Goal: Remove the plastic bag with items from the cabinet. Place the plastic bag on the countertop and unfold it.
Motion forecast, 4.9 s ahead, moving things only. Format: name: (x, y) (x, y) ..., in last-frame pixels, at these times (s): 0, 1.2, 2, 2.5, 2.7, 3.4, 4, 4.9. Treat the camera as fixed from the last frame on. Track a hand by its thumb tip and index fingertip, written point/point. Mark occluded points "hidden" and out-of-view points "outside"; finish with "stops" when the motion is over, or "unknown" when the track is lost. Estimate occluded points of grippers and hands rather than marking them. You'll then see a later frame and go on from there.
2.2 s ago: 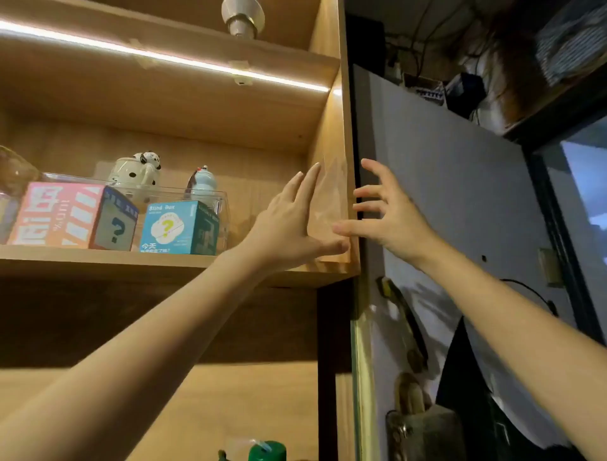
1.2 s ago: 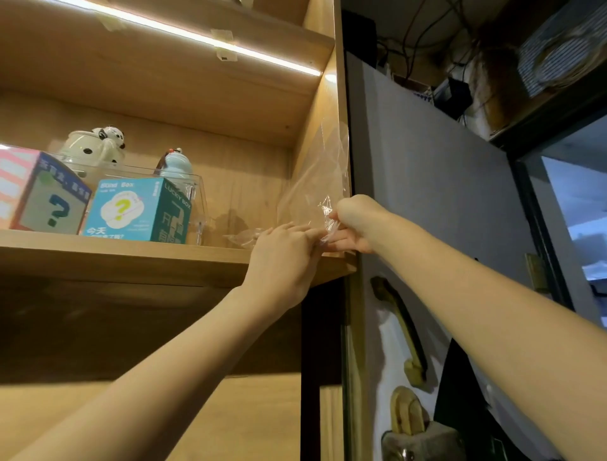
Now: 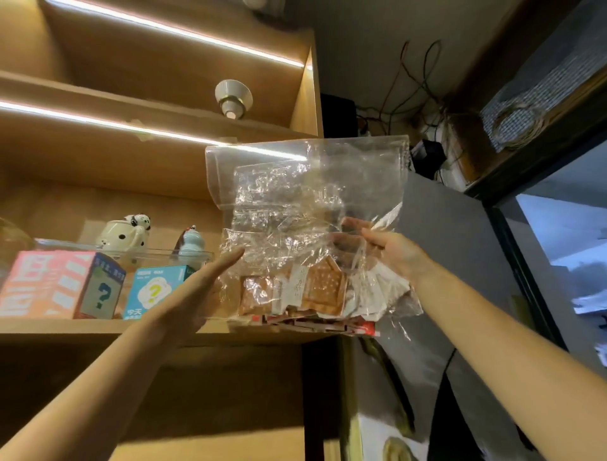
clear plastic bag: (311, 233) outside hidden hidden hidden hidden hidden hidden
right hand: (360, 234)/(344, 237) outside unknown

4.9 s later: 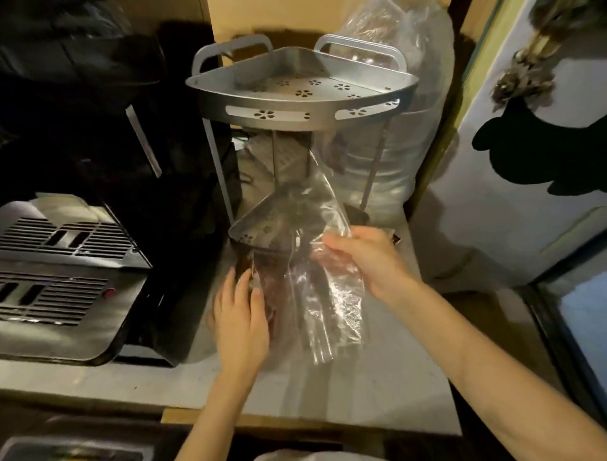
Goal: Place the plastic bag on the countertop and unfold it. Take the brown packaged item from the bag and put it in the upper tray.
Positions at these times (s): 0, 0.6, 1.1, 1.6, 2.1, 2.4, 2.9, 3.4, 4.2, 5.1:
clear plastic bag: (308, 276) (325, 320) (313, 330) (337, 331) (345, 331) (344, 336) (346, 337) (367, 330) (353, 335) (337, 337)
clear plastic bag: (294, 290) (315, 328) (303, 338) (309, 340) (307, 345) stops
bunch of brown and white packets: (256, 299) (267, 310) (244, 320) (270, 320) (276, 326) (276, 326) (276, 326) (276, 326) (276, 326) (286, 320)
left hand: (253, 287)/(247, 266) (320, 328)/(309, 295) (300, 335)/(285, 312) (327, 321)/(315, 289) (343, 291)/(336, 265) (356, 278)/(346, 251) (353, 282)/(345, 259) (355, 286)/(348, 259) (345, 269)/(350, 262) (293, 356)/(264, 344)
right hand: (320, 241)/(321, 245) (377, 314)/(381, 314) (358, 306)/(369, 314) (390, 298)/(395, 299) (382, 271)/(388, 246) (361, 259)/(360, 242) (379, 253)/(377, 253) (432, 246)/(429, 247) (430, 283)/(444, 260) (291, 313)/(296, 256)

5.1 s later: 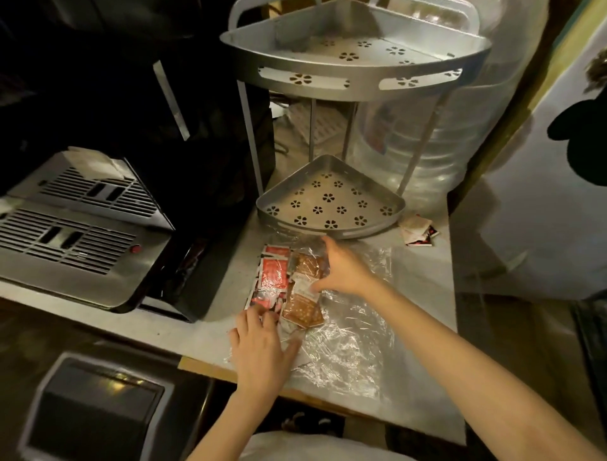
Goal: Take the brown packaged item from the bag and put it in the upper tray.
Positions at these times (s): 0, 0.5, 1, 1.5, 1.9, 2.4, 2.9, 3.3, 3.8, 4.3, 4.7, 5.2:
clear plastic bag: (351, 323) (352, 329) (341, 313) (384, 148) outside hidden outside outside outside outside outside outside
bunch of brown and white packets: (303, 297) (314, 299) (334, 259) (397, 74) outside hidden outside outside (367, 29) (359, 31) (359, 8) (336, 24)
left hand: (303, 335)/(277, 318) (308, 331)/(289, 313) (297, 264)/(308, 256) (357, 73)/(359, 76) outside unknown
right hand: (306, 293)/(321, 235) (321, 291)/(323, 266) (360, 247)/(360, 244) (467, 42)/(451, 44) outside unknown

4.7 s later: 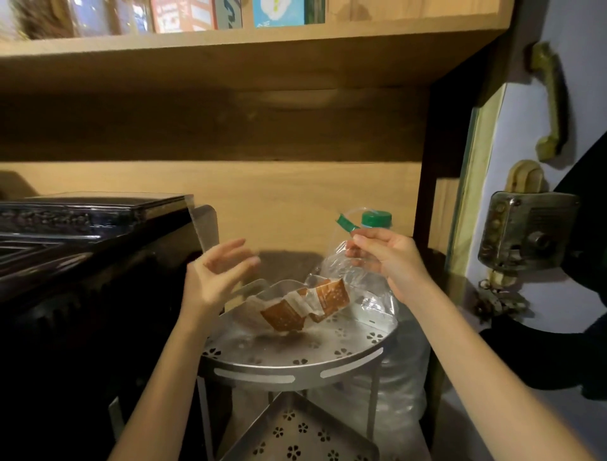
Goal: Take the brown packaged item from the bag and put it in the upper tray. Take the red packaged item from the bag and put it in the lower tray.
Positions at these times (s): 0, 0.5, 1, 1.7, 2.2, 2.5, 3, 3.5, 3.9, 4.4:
clear plastic bag: (294, 271) (301, 252) (311, 212) (330, 164) (316, 316) (369, 395) outside outside outside outside
bunch of brown and white packets: (296, 306) (280, 309) (303, 309) (290, 343) stops
left hand: (257, 263)/(248, 241) (247, 270)/(245, 266) (252, 222)/(249, 216) (251, 189)/(256, 171) (235, 228)/(253, 220) (258, 275)/(297, 289) outside outside outside outside
right hand: (354, 241)/(351, 235) (352, 293)/(346, 278) (369, 224)/(366, 218) (395, 205)/(389, 200) (453, 220)/(442, 212) (485, 253)/(456, 263) (449, 432)/(422, 412) outside outside outside

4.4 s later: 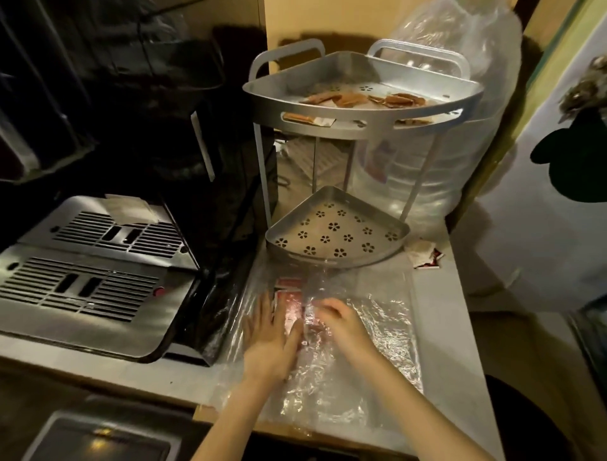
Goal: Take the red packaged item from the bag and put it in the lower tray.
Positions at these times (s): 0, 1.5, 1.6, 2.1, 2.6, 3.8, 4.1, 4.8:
clear plastic bag: (289, 342) (277, 346) stops
clear plastic bag: (351, 347) (422, 322) (423, 316) (418, 302) (375, 334) (375, 347) stops
bunch of red packets: (287, 318) (374, 336) (380, 333) (350, 303) (309, 323) (297, 333) stops
left hand: (299, 318)/(277, 289) (322, 321)/(294, 288) (321, 322)/(295, 291) (334, 288)/(357, 292) (321, 309)/(309, 302) (382, 291)/(371, 264) (383, 295)/(371, 268) (382, 296)/(372, 268)
right hand: (311, 308)/(310, 303) (414, 268)/(392, 267) (416, 262)/(393, 259) (430, 234)/(418, 237) (422, 318)/(418, 322) (398, 275)/(392, 252) (398, 273)/(391, 261) (419, 278)/(415, 280)

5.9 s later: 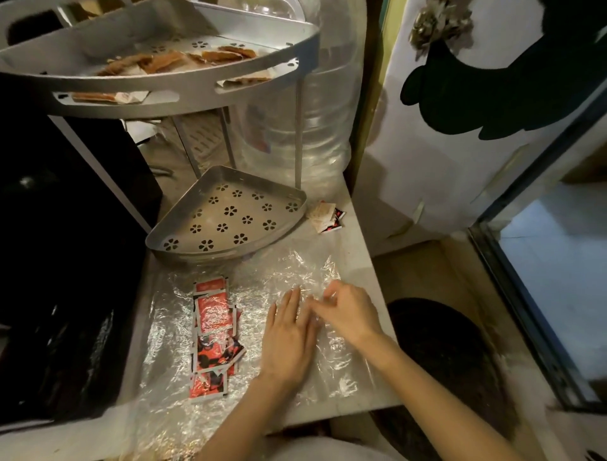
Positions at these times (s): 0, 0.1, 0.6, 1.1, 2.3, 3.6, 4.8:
clear plastic bag: (285, 328) (287, 329) (311, 318) (301, 325) (287, 312) (267, 283) (239, 204)
bunch of red packets: (214, 337) (214, 337) (214, 337) (214, 337) (226, 324) (261, 267) (252, 197)
left hand: (317, 315)/(310, 287) (316, 320)/(310, 288) (323, 327)/(309, 290) (301, 303)/(298, 286) (232, 361)/(197, 349) (248, 277)/(251, 264) (220, 211)/(223, 171)
right hand: (309, 299)/(321, 296) (324, 299)/(324, 300) (390, 282)/(384, 276) (344, 267)/(341, 240) (218, 317)/(215, 278) (270, 281)/(259, 261) (256, 212)/(240, 180)

